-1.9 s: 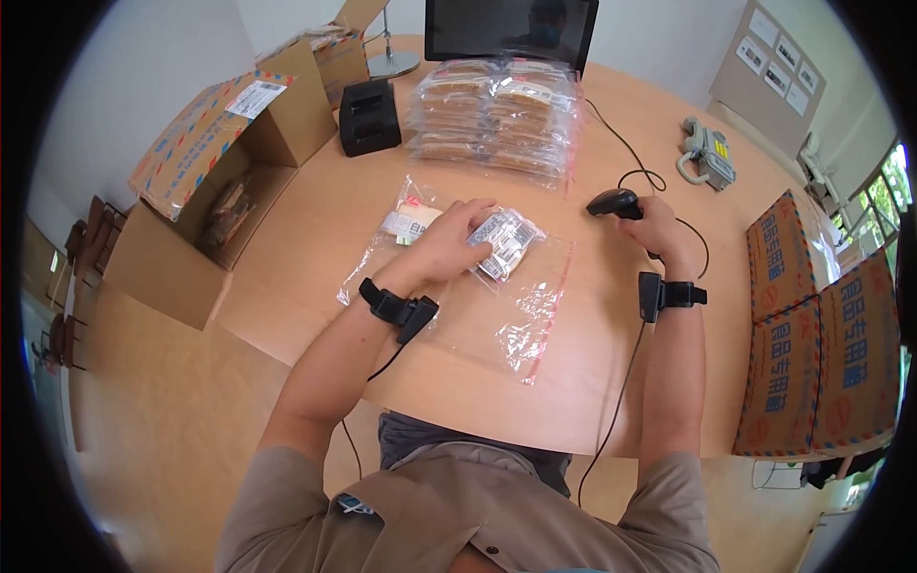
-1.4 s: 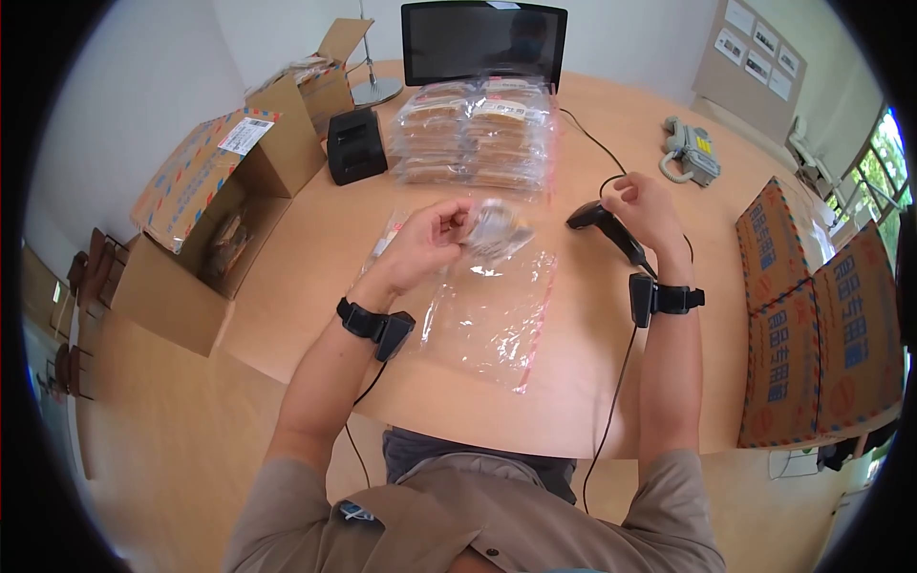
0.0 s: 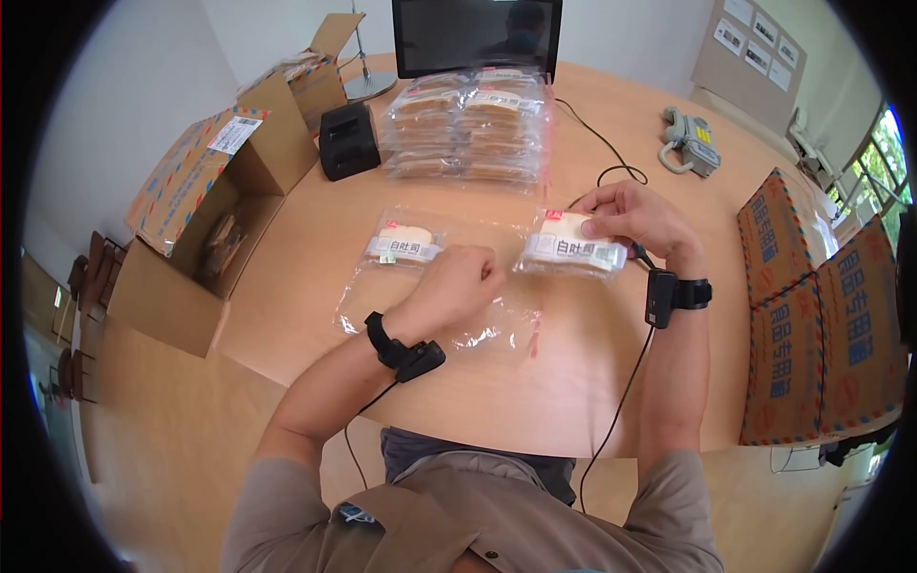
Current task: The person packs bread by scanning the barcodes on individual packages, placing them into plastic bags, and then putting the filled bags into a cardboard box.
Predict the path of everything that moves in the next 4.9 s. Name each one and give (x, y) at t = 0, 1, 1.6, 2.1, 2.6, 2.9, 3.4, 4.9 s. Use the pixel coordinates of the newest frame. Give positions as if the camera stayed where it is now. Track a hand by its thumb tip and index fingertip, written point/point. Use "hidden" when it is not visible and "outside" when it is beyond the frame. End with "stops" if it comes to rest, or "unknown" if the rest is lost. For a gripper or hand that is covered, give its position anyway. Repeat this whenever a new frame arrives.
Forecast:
black barcode scanner: (630, 246) (630, 246) (630, 246) (630, 246) (630, 246) (630, 246) (599, 210) (592, 209)
packaged bread slice: (573, 245) (503, 290) (462, 241) (452, 243) stops
packaged bread slice: (222, 236) (222, 236) (222, 236) (222, 236) (222, 236) (222, 236) hidden (458, 242)
left hand: (497, 273)/(483, 279) (504, 262)/(496, 264) (504, 265)/(493, 267) (497, 258)/(489, 259) (505, 269)/(494, 268) (502, 329)/(507, 295) (251, 208)/(241, 199) (436, 220)/(457, 212)
right hand: (586, 233)/(580, 220) (513, 278)/(520, 258) (511, 237)/(512, 219) (503, 283)/(508, 268) (515, 275)/(516, 274) (585, 193)/(587, 191) (595, 209)/(606, 204) (589, 224)/(593, 217)

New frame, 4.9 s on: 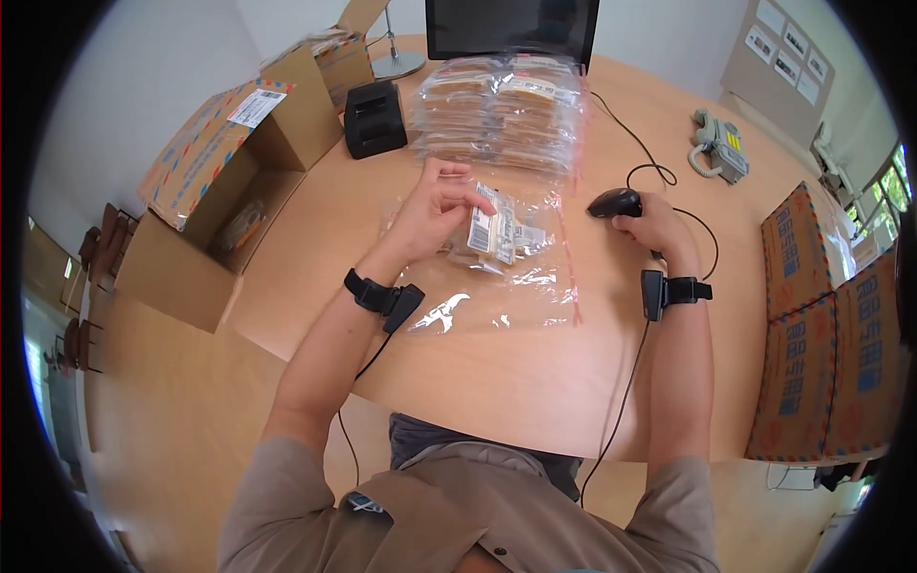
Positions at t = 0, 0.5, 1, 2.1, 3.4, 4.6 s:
black barcode scanner: (622, 206) (596, 198) (536, 229) (633, 207) stops
packaged bread slice: (487, 229) (484, 232) (475, 208) (484, 198) (603, 200) (609, 239)
left hand: (463, 206)/(487, 199) (480, 226)/(471, 185) (480, 217)/(469, 195) (453, 187)/(466, 187) (566, 275)/(553, 287) (537, 278)/(520, 280)
right hand: (618, 221)/(622, 214) (592, 210)/(597, 215) (538, 255)/(544, 245) (637, 221)/(653, 192) (618, 196)/(617, 185) (608, 192)/(612, 194)

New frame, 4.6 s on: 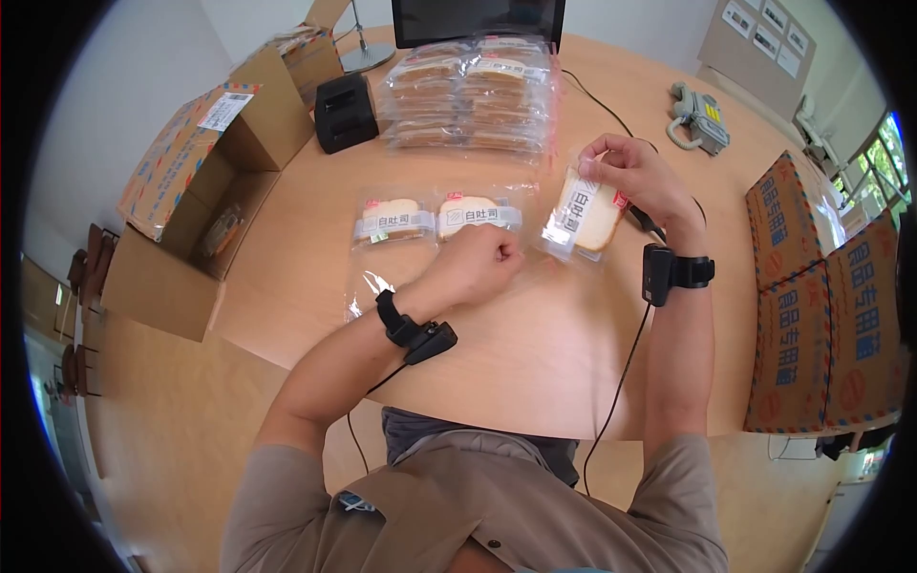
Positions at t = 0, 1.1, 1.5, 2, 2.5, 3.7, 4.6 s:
clear plastic zip bag: (441, 251) (430, 248) (422, 247) (414, 252) (406, 260) (426, 267) (400, 250)
packaged bread slice: (585, 213) (530, 202) (515, 276) (504, 289) (423, 256) (370, 281) (325, 260)
left hand: (515, 259)/(499, 263) (499, 241)/(483, 245) (510, 241)/(502, 236) (508, 251)/(498, 245) (490, 267)/(484, 256) (398, 233)/(407, 225) (362, 228)/(342, 190)
right hand: (583, 167)/(587, 169) (552, 183)/(545, 176) (495, 242)/(480, 235) (508, 246)/(500, 236) (493, 268)/(451, 236) (457, 267)/(447, 249) (480, 227)/(473, 206)

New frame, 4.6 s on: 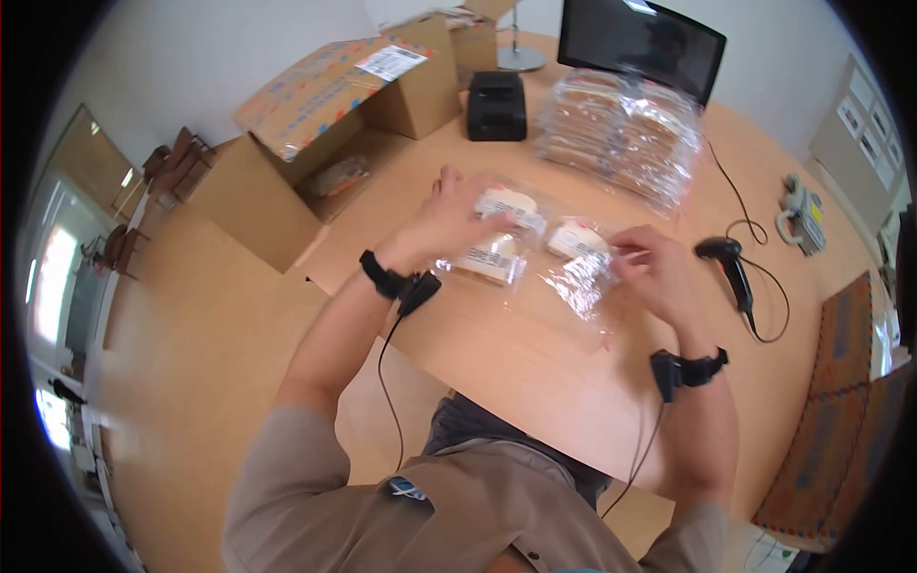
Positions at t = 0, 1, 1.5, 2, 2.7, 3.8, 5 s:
black barcode scanner: (728, 259) (723, 255) (712, 234) (659, 240) (709, 235) (721, 253) (721, 253)
packaged bread slice: (340, 178) (405, 145) (602, 237) (596, 240) (600, 242) (617, 244) (655, 314)
left hand: (503, 225)/(490, 181) (412, 152)/(402, 133) (595, 248)/(596, 211) (592, 252)/(592, 212) (587, 243)/(594, 215) (606, 247)/(600, 225) (585, 296)/(570, 300)
right hand: (615, 262)/(614, 240) (716, 267)/(723, 262) (704, 254)/(708, 260) (658, 264)/(663, 263) (699, 249)/(706, 255) (665, 232)/(652, 223) (661, 301)/(648, 288)

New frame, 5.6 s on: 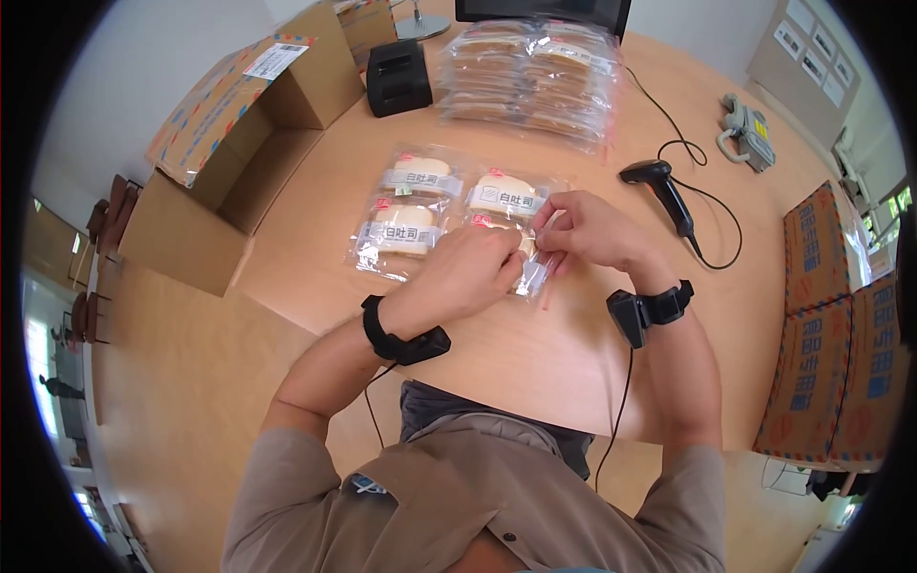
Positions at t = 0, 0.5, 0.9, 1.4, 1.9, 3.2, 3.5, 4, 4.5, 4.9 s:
black barcode scanner: (658, 182) (658, 182) (658, 182) (658, 182) (658, 182) (658, 182) (657, 173) (740, 205) stops
clear plastic zip bag: (453, 222) (457, 227) (456, 232) (461, 222) (463, 228) (533, 40) stops
packaged bread slice: (507, 195) (507, 195) (507, 195) (507, 195) (501, 196) (570, 23) stops
packaged bread slice: (401, 232) (401, 232) (401, 232) (401, 232) (391, 238) (490, 32) stops
packaged bread slice: (509, 246) (493, 258) (493, 258) (493, 258) (487, 269) (570, 42) stops
left hand: (519, 255)/(502, 261) (499, 260)/(496, 215) (494, 287)/(493, 208) (419, 227)/(380, 164) (414, 223)/(381, 164) (496, 17)/(476, 4) (487, 86)/(469, 51) (472, 83)/(439, 47) (480, 100)/(440, 71) (490, 106)/(458, 75)
right hand: (541, 243)/(537, 237) (559, 218)/(565, 219) (547, 214)/(579, 199) (547, 171)/(545, 184) (520, 216)/(522, 200) (625, 42)/(643, 50) (661, 184)/(681, 179) (736, 220)/(743, 225) (736, 222)/(747, 224) (733, 209)/(745, 219)

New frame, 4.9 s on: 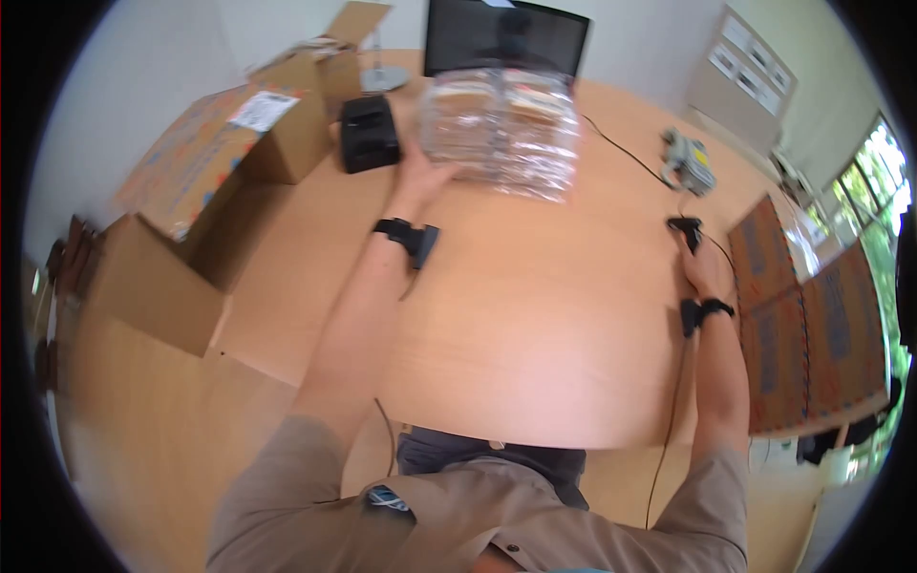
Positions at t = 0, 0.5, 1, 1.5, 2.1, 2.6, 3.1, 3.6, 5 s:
open cardboard box with striped print: (208, 201) (208, 201) (208, 201) (217, 181) (202, 217) (213, 218) (207, 221) stops
left hand: (462, 162)/(428, 132) (458, 169)/(415, 131) (379, 182)/(378, 98) (140, 183)/(131, 172) (98, 195)/(110, 204) (122, 210)/(133, 216) (75, 150)/(70, 131) (452, 79)/(430, 62) (430, 107)/(419, 97)
right hand: (682, 235)/(693, 241) (590, 183)/(600, 180) (586, 189)/(584, 188) (575, 191)/(577, 190) (578, 196)/(578, 189) (576, 195)/(580, 191) (601, 171)/(593, 175) (593, 120)/(589, 130) (592, 118)/(589, 128)

